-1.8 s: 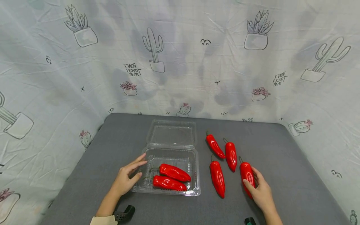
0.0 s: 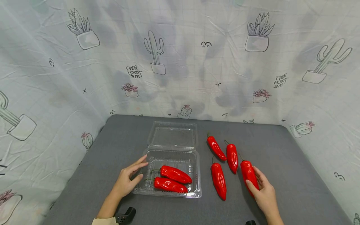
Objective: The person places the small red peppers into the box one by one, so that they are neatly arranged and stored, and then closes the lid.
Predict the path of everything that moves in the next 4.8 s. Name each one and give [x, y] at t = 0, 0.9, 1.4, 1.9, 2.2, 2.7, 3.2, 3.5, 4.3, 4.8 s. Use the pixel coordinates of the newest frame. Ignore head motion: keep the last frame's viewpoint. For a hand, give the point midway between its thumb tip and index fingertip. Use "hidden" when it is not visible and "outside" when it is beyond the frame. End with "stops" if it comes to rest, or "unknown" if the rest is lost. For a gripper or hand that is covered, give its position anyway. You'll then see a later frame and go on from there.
red pepper: [250, 176] [240, 176] [233, 173] [215, 167] [206, 163] [194, 161] [187, 159] [183, 158] [177, 161] [177, 162]
right hand: [248, 174] [239, 175] [230, 172] [212, 166] [203, 163] [190, 161] [183, 159] [179, 159] [173, 162] [172, 163]

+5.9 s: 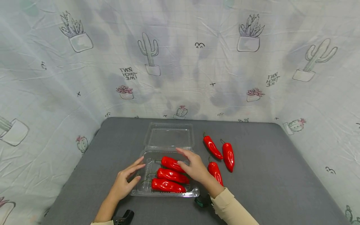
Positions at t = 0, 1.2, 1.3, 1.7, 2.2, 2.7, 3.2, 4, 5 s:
red pepper: [228, 156] [228, 156] [228, 156] [228, 156] [228, 156] [229, 155] [231, 155] [236, 152] [222, 152]
right hand: [174, 157] [225, 149] [226, 150] [228, 152] [228, 154] [228, 155] [231, 155] [236, 153] [222, 153]

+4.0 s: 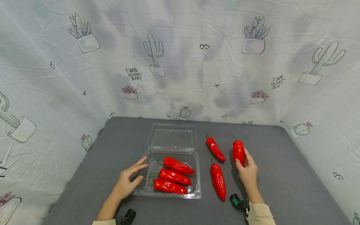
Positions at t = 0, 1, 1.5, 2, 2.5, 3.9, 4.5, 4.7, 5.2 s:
red pepper: [239, 154] [226, 154] [220, 155] [211, 158] [198, 162] [170, 179] [169, 185] stops
right hand: [240, 155] [226, 155] [219, 155] [210, 159] [197, 164] [168, 182] [167, 185] [166, 186] [166, 183]

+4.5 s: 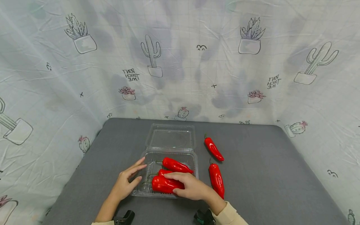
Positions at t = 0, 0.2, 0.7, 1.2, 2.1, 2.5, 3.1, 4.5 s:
red pepper: [217, 181] [217, 181] [217, 181] [217, 181] [217, 181] [218, 180] [216, 178] [216, 171]
right hand: [165, 185] [164, 186] [165, 183] [175, 174] [214, 170] [216, 172] [212, 177] [212, 169]

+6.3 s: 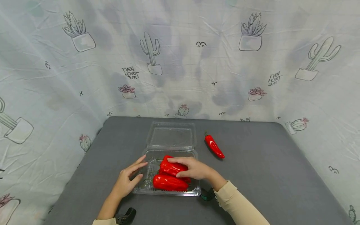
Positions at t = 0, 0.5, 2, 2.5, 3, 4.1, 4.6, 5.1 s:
red pepper: [214, 147] [214, 147] [214, 147] [213, 146] [214, 146] [213, 145] [209, 141] [195, 144]
right hand: [169, 170] [169, 171] [204, 145] [211, 146] [211, 147] [213, 146] [209, 143] [196, 146]

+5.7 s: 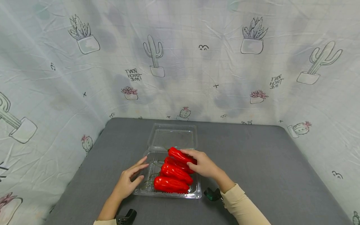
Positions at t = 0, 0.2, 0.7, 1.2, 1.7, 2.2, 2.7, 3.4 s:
red pepper: [182, 156] [178, 159] [176, 162] stops
right hand: [181, 158] [178, 160] [175, 163] [174, 164] [182, 157] [195, 148] [197, 145] [194, 142]

